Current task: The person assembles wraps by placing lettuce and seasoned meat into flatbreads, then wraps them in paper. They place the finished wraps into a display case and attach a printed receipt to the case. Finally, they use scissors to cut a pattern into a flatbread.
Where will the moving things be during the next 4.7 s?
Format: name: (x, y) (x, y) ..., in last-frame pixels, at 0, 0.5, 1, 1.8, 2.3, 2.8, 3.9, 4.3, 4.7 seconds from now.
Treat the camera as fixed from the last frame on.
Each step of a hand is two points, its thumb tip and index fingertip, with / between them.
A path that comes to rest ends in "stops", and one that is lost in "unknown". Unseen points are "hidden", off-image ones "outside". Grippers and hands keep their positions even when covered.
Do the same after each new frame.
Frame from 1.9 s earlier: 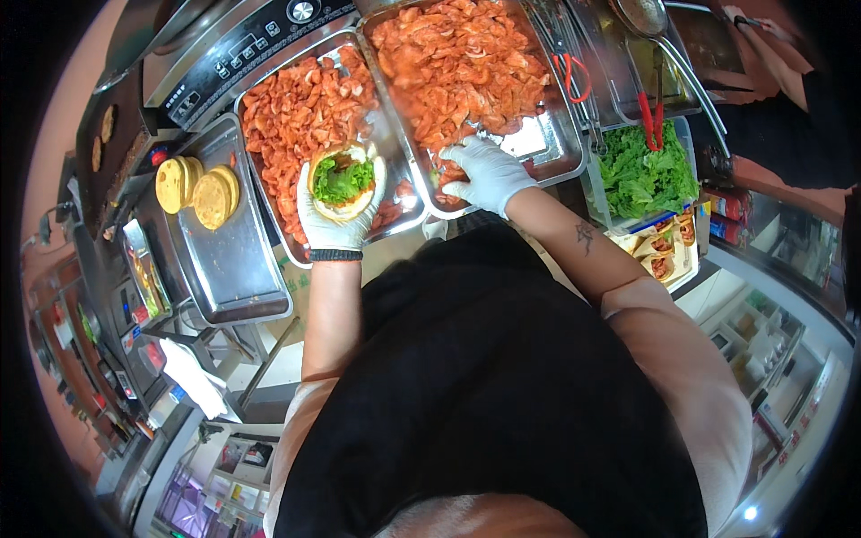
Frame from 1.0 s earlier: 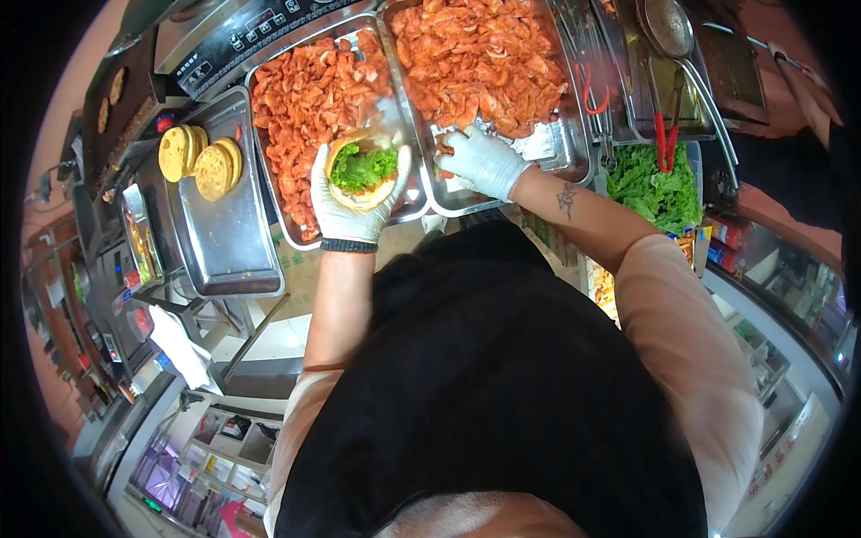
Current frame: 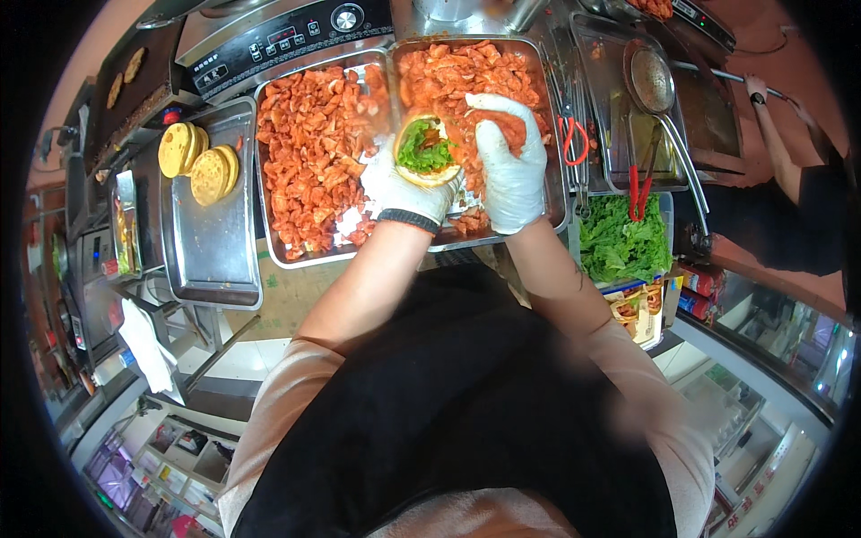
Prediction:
flatbread wrap with lettuce and sliced meat: (426, 151) (442, 152) (439, 151) (450, 158) (441, 158) (440, 160) (348, 173) (340, 174) (421, 172)
handful of seasoned meat slices: (492, 132) (466, 130) (447, 151) (453, 165) (439, 161) (437, 161) (345, 174) (337, 175) (419, 173)
left hand: (399, 132)/(421, 117) (422, 126)/(446, 112) (411, 131)/(444, 117) (433, 132)/(462, 123) (423, 138)/(451, 121) (417, 135)/(445, 123) (329, 160)/(359, 136) (319, 164)/(352, 138) (391, 142)/(427, 133)
right hand: (473, 126)/(478, 100) (443, 120)/(446, 102) (435, 162)/(436, 144) (456, 179)/(451, 149) (476, 172)/(472, 145) (470, 162)/(459, 141) (456, 192)/(437, 193) (511, 207)/(502, 206) (444, 139)/(431, 97)

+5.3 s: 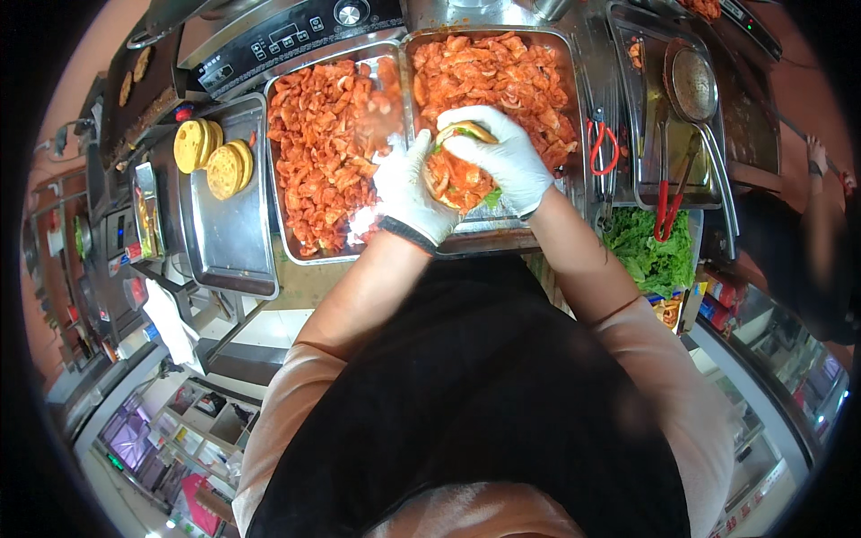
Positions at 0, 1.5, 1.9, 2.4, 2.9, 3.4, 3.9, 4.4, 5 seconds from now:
flatbread wrap with lettuce and sliced meat: (460, 169) (605, 368) (628, 388) (626, 397) (618, 412) (596, 378) (594, 371) (595, 369) (616, 383)
handful of seasoned meat slices: (459, 176) (605, 367) (628, 389) (629, 402) (621, 418) (604, 383) (605, 375) (599, 371) (620, 384)
brown paper sleeve: hidden (652, 339) (652, 339) (650, 340) (646, 366) (569, 327) (571, 335) (585, 352) (610, 374)
left hand: (421, 135)/(439, 127) (629, 334)/(629, 350) (648, 360)/(635, 372) (657, 340)/(658, 337) (654, 363)/(657, 367) (571, 332)/(573, 331) (574, 336)/(578, 333) (582, 343)/(588, 344) (606, 333)/(605, 327)
right hand: (447, 149)/(441, 119) (590, 384)/(628, 359) (622, 391)/(642, 374) (630, 404)/(636, 385) (624, 420)/(629, 401) (605, 386)/(606, 367) (605, 376)/(605, 361) (598, 368)/(609, 357) (619, 376)/(627, 378)

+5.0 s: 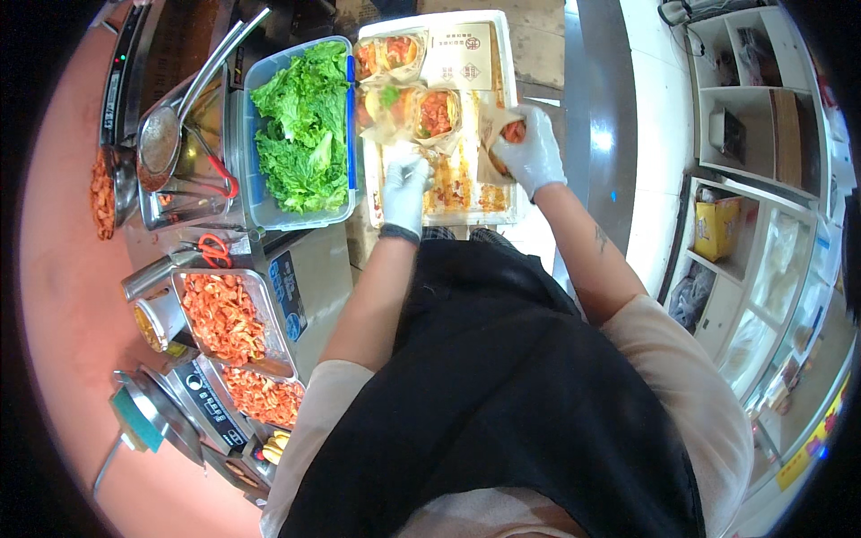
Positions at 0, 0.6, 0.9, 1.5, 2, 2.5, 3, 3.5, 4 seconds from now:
flatbread wrap with lettuce and sliced meat: (509, 140) (472, 109) (493, 114) (411, 167) (426, 178) (417, 184) (296, 260) (297, 252) (448, 183)
handful of seasoned meat slices: (513, 132) (501, 119) (495, 112) (408, 166) (426, 178) (416, 184) (293, 263) (295, 254) (442, 179)
brown paper sleeve: (495, 148) (466, 160) (451, 167) (426, 179) (447, 188) (442, 201) (286, 273) (284, 266) (436, 211)
meat wrap in brown paper: (436, 113) (433, 119) (454, 133) (367, 201) (377, 205) (371, 215) (381, 209) (392, 201) (406, 192)
meat and lettuce wrap in brown paper: (393, 105) (393, 105) (393, 105) (406, 100) (437, 147) (433, 146) (320, 205) (323, 199) (512, 164)
meat wrap in brown paper: (366, 109) (366, 109) (366, 109) (366, 109) (366, 109) (366, 109) (382, 105) (426, 131) (582, 148)
left hand: (424, 163)/(423, 159) (452, 138)/(440, 130) (410, 145)/(425, 144) (392, 190)/(375, 165) (409, 186)/(396, 163) (374, 176)/(395, 151) (259, 223)/(278, 186) (260, 217)/(293, 175) (434, 125)/(489, 117)
right hand: (487, 141)/(506, 114) (447, 117)/(484, 80) (468, 127)/(486, 95) (406, 104)/(428, 86) (459, 143)/(436, 125) (455, 152)/(444, 133) (370, 119)/(406, 93) (446, 131)/(434, 116) (575, 200)/(572, 116)

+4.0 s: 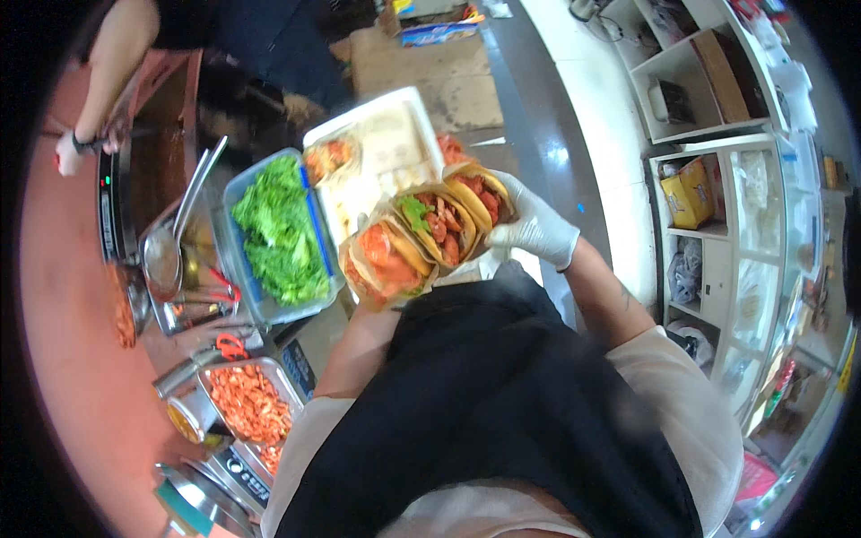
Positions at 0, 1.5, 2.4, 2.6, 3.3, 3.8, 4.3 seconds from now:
flatbread wrap with lettuce and sliced meat: (391, 256) outside outside outside outside outside outside
handful of seasoned meat slices: (386, 254) outside outside outside outside outside outside
brown paper sleeve: (390, 280) outside outside outside outside outside outside
meat wrap in brown paper: (357, 273) outside outside outside outside outside outside
meat and lettuce wrap in brown paper: (436, 226) outside outside outside outside stops
meat wrap in brown paper: (479, 196) (741, 8) hidden hidden hidden hidden hidden
left hand: (368, 214)/(409, 194) outside outside outside outside outside outside
right hand: (478, 242)/(469, 171) (744, 9)/(744, 6) unknown

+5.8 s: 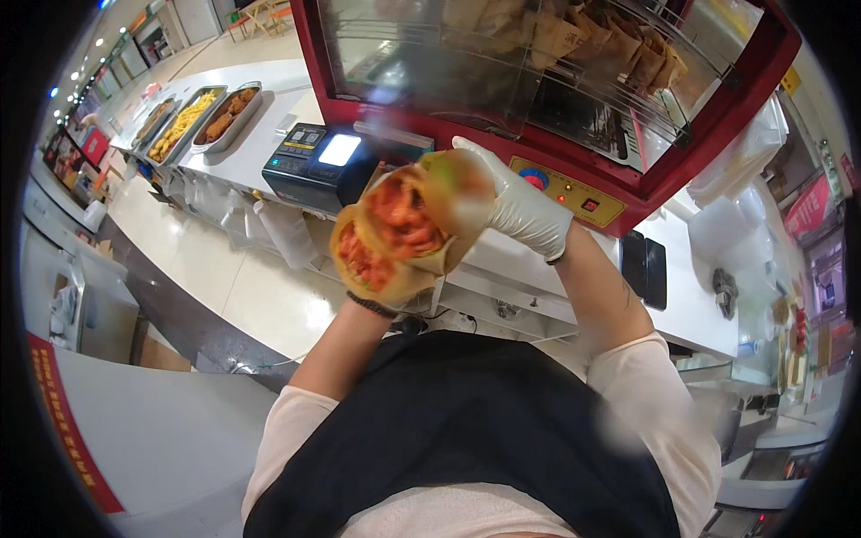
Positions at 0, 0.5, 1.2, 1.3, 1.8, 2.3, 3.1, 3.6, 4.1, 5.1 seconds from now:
flatbread wrap with lettuce and sliced meat: (404, 214) (449, 221) (499, 235) (496, 234) (502, 218) (508, 220) (676, 97) (670, 101) (671, 85) (625, 88)
handful of seasoned meat slices: (402, 214) (445, 222) (496, 237) (492, 236) hidden hidden hidden hidden hidden hidden
brown paper sleeve: (430, 253) (455, 248) (506, 265) (503, 265) (504, 267) (507, 266) (673, 109) (668, 112) (667, 93) (624, 94)
meat wrap in brown paper: (363, 256) (438, 249) (489, 251) (484, 248) (494, 224) (498, 224) (676, 74) (667, 79) (672, 59) (606, 66)
meat and lettuce wrap in brown paper: (455, 186) (477, 198) (521, 216) (519, 216) hidden hidden (676, 122) (674, 127) (668, 109) (643, 101)
left hand: (454, 247)/(430, 184) (409, 186)/(464, 173) (441, 196)/(461, 191) (445, 195)/(462, 192) (463, 195)/(481, 198) (469, 205)/(494, 204) (472, 223)/(503, 206) (455, 223)/(492, 209) (436, 238)/(470, 223) (417, 253)/(448, 241)
right hand: (449, 208)/(457, 140) (452, 255)/(494, 156) (500, 227)/(509, 196) (502, 229)/(512, 198) (474, 253)/(515, 188) (487, 252)/(500, 201) (689, 74)/(670, 63) (674, 67)/(645, 72) (685, 55)/(653, 50) (594, 41)/(613, 51)

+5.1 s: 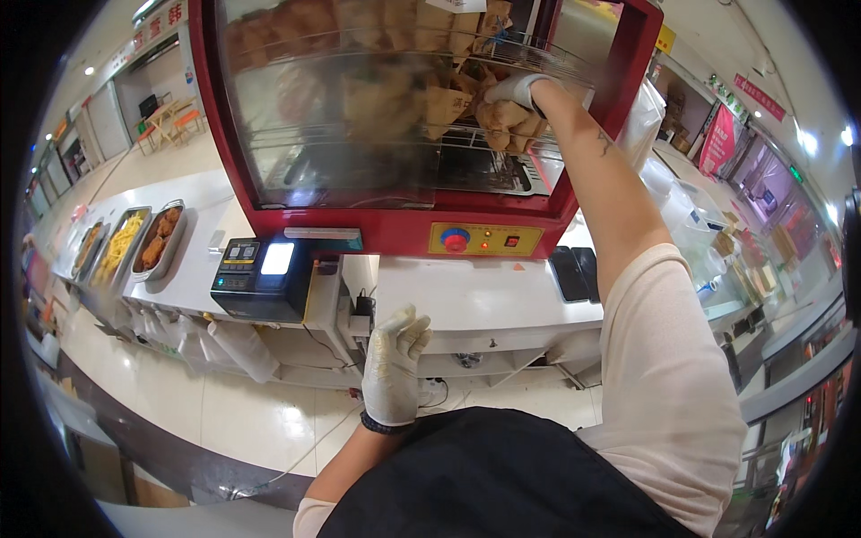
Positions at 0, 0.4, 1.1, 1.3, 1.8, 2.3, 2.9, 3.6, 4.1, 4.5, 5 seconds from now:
flatbread wrap with lettuce and sliced meat: (515, 129) (494, 116) (494, 116) (494, 116) hidden hidden hidden hidden hidden hidden hidden
brown paper sleeve: (515, 136) (494, 124) (494, 124) (494, 124) hidden hidden hidden hidden hidden hidden hidden
meat wrap in brown paper: (495, 118) (470, 111) (470, 111) (470, 111) hidden hidden hidden hidden hidden hidden hidden
meat and lettuce wrap in brown paper: (533, 133) (516, 127) (516, 127) (516, 127) hidden hidden hidden hidden hidden hidden hidden
left hand: (380, 333)/(403, 315) (385, 328)/(407, 310) (395, 316)/(420, 299) (406, 312)/(433, 297) (435, 316)/(458, 321) (621, 448)/(617, 460) (705, 500)/(698, 508) (726, 537)/outside outside unknown
right hand: (479, 95)/(496, 96) (444, 78)/(462, 69) (464, 68)/(483, 75) (493, 78)/(504, 90) (549, 299)/(551, 268) (625, 531)/(639, 529) outside unknown

